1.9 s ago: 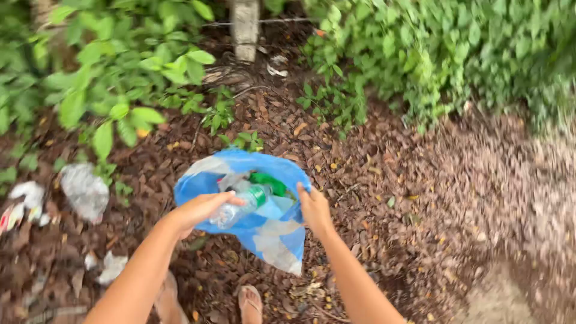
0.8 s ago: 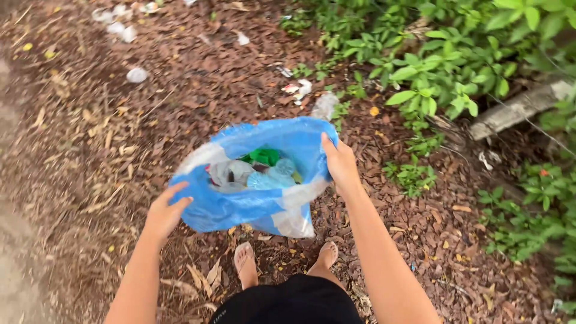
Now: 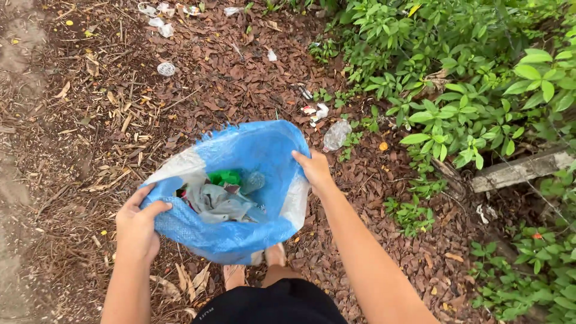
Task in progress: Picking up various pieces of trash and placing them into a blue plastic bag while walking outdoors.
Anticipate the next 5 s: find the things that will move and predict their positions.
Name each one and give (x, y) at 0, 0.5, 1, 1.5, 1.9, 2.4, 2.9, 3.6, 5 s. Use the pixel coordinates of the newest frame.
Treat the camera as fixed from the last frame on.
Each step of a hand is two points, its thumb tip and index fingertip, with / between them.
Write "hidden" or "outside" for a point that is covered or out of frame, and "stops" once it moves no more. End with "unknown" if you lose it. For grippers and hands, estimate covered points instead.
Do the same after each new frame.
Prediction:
blue and white woven sack: (232, 191) (214, 203) (131, 216) (122, 216) (87, 206) (98, 168) (203, 177) (269, 167) (343, 200)
left hand: (169, 205)/(160, 183) (146, 213)/(139, 188) (5, 223)/(20, 199) (61, 249)/(23, 242) (37, 240)/outside (36, 199)/outside (138, 152)/(141, 150) (238, 130)/(235, 134) (333, 129)/(342, 130)
right hand: (294, 153)/(293, 153) (295, 174)/(294, 176) (240, 160)/(228, 158) (215, 147)/(211, 157) (183, 135)/(177, 142) (201, 119)/(194, 124) (261, 157)/(267, 167) (331, 195)/(322, 194) (389, 232)/(391, 223)

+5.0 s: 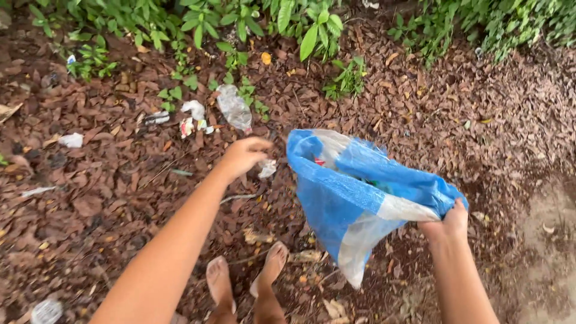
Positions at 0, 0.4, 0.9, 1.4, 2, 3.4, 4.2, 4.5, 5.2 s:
blue and white woven sack: (364, 198) (363, 189) (321, 201) (318, 193) (305, 183) (297, 176) (299, 173) (309, 182) (316, 190)
crumpled whitish plastic scrap: (267, 168) (267, 168) (267, 168) (267, 168) (267, 168) (267, 168) (265, 186) (255, 176) (286, 178)
left hand: (266, 157)/(271, 144) (213, 183)/(219, 178) (242, 211)/(248, 211) (249, 215)/(258, 208) (247, 203)/(250, 194) (259, 199)/(259, 186) (267, 197)/(270, 185) (248, 191)/(253, 176) (276, 182)/(288, 169)
right hand: (454, 189)/(442, 178) (445, 199)/(424, 185) (372, 222)/(360, 214) (352, 210)/(351, 204) (342, 189)/(339, 182) (341, 167)/(337, 166) (343, 168)/(340, 167) (353, 179)/(349, 176) (358, 180)/(349, 182)

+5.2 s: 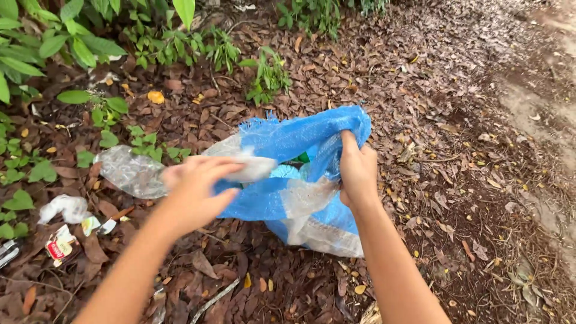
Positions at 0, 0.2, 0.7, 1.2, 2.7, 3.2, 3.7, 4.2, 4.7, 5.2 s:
blue and white woven sack: (297, 176) (292, 179) (266, 175) (241, 185) (291, 177) (311, 152) (277, 121) (233, 149) (220, 150) (214, 156)
small clear plastic wrapper: (158, 304) (158, 304) (158, 304) hidden (280, 161) hidden hidden hidden hidden hidden
crushed clear bottle with red neck ring: (131, 172) (131, 172) (131, 172) (131, 172) (131, 172) (131, 172) (131, 172) (131, 172) (62, 148) (40, 147)
left hand: (234, 197)/(241, 169) (278, 191)/(297, 176) (194, 194)/(201, 195) (168, 282)/(170, 268) (287, 151)/(295, 149) (215, 119)/(225, 117) (113, 168)/(116, 170) (160, 206)/(160, 198) (162, 192)/(157, 191) (125, 193)/(134, 192)
right hand: (346, 128)/(334, 140) (354, 129)/(339, 136) (298, 126)/(296, 139) (261, 138)/(257, 147) (347, 115)/(334, 119) (386, 68)/(372, 68) (340, 55)/(325, 51) (267, 106)/(257, 108) (259, 106)/(252, 107) (253, 107)/(242, 108)

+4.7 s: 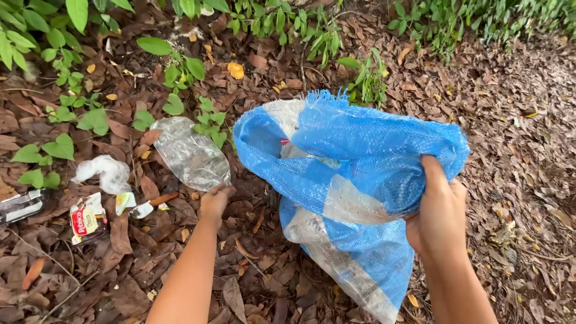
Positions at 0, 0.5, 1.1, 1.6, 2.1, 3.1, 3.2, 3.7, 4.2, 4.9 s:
blue and white woven sack: (347, 189) (342, 198) (354, 208) (366, 208) (385, 218) (406, 200) (403, 198) (397, 195) (393, 182) (333, 189)
crushed clear bottle with red neck ring: (192, 155) (184, 166) (242, 201) (262, 168) (247, 173) (485, 198) (433, 185) outside hidden hidden
left hand: (232, 188)/(226, 183) (199, 180)/(206, 181) (168, 176)/(178, 178) (108, 129)/(129, 135) (75, 88)/(101, 117) (266, 98)/(259, 113) (247, 87)/(239, 107) (339, 149)/(340, 160) (305, 100)/(293, 103) (97, 202)/(90, 202)
right hand: (427, 153)/(412, 150) (425, 155)/(405, 150) (432, 151)/(405, 157) (428, 150)/(400, 164) (423, 146)/(410, 177) (517, 134)/(462, 145) (521, 134)/(466, 146) (477, 127)/(428, 141) (507, 99)/(458, 99) (361, 120)/(334, 137)

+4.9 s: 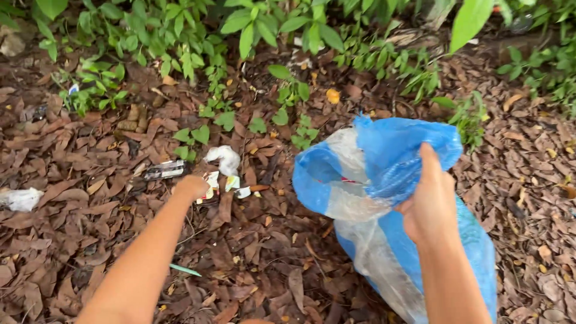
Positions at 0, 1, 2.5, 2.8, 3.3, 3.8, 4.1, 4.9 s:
blue and white woven sack: (387, 207) (381, 204) (366, 192) (375, 192) (381, 207) (392, 219) (392, 222) (382, 221)
red and white snack wrapper: (209, 186) (212, 160) (330, 174) stops
crumpled white tissue: (224, 158) (224, 158) (224, 158) (237, 143) (255, 143) (333, 123) hidden hidden
left hand: (205, 187)/(201, 187) (208, 191)/(209, 182) (248, 189)/(250, 177) (258, 189)/(258, 178) (263, 182)/(257, 169) (285, 158)/(298, 162) (345, 165)/(352, 177) (230, 180)/(232, 181)
right hand: (424, 145)/(396, 159) (419, 149)/(390, 152) (399, 144)/(380, 148) (410, 145)/(388, 146) (415, 157)/(393, 162) (405, 160)/(389, 183) (415, 158)/(399, 182) (374, 159)/(363, 179)

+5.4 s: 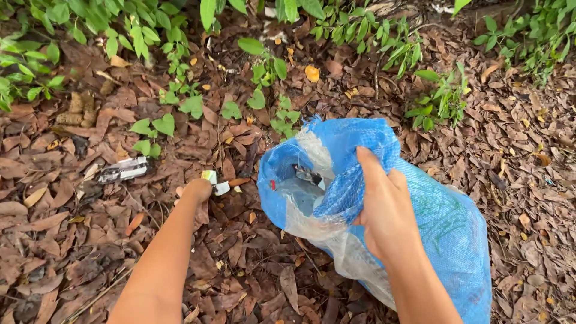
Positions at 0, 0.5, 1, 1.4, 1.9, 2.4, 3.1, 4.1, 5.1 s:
blue and white woven sack: (373, 216) (373, 219) (380, 215) (403, 217) (375, 206) (354, 190) (345, 187) (401, 200) outside
yellow and white torn wrapper: (215, 183) (218, 168) (261, 126) (337, 186) hidden hidden hidden hidden hidden
black and silver wrapper: (123, 169) (123, 169) (123, 169) (123, 169) (123, 169) (123, 169) (135, 166) hidden outside
left hand: (206, 185)/(207, 189) (206, 166)/(210, 165) (229, 139)/(242, 124) (323, 171)/(327, 156) (203, 174)/(208, 168) (162, 193)/(158, 178) (161, 192)/(150, 179) (374, 207)/(375, 192) outside
right hand: (361, 151)/(351, 175) (377, 149)/(355, 158) (375, 141)/(350, 153) (408, 135)/(386, 150) (330, 138)/(326, 166) (321, 133)/(316, 154) (326, 137)/(312, 147) (476, 173)/(463, 196) outside

